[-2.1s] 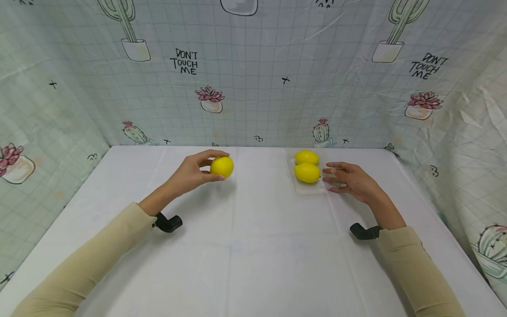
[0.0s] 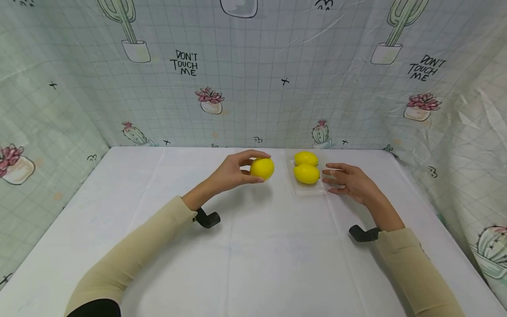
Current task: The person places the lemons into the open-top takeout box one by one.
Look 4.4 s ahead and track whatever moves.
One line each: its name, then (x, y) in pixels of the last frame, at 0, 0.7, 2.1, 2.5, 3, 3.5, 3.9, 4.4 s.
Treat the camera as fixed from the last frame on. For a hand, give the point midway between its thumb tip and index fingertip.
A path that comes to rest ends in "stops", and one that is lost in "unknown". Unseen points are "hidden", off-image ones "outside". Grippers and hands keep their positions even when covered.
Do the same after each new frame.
yellow lemon: (262, 168) (286, 162) (299, 152) (298, 151) (300, 149) (303, 146) (306, 142) (313, 149)
left hand: (265, 170) (289, 162) (302, 150) (302, 149) (304, 147) (306, 144) (310, 140) (315, 144)

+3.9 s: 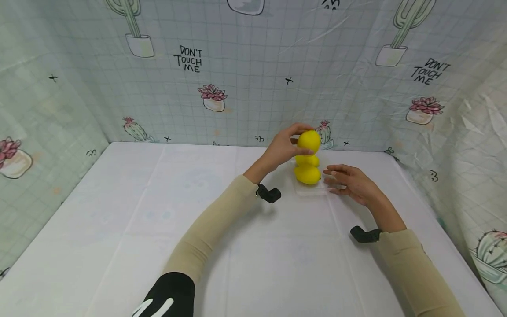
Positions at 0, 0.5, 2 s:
yellow lemon: (309, 142) (315, 149) (318, 169)
left hand: (313, 140) (318, 145) (320, 165)

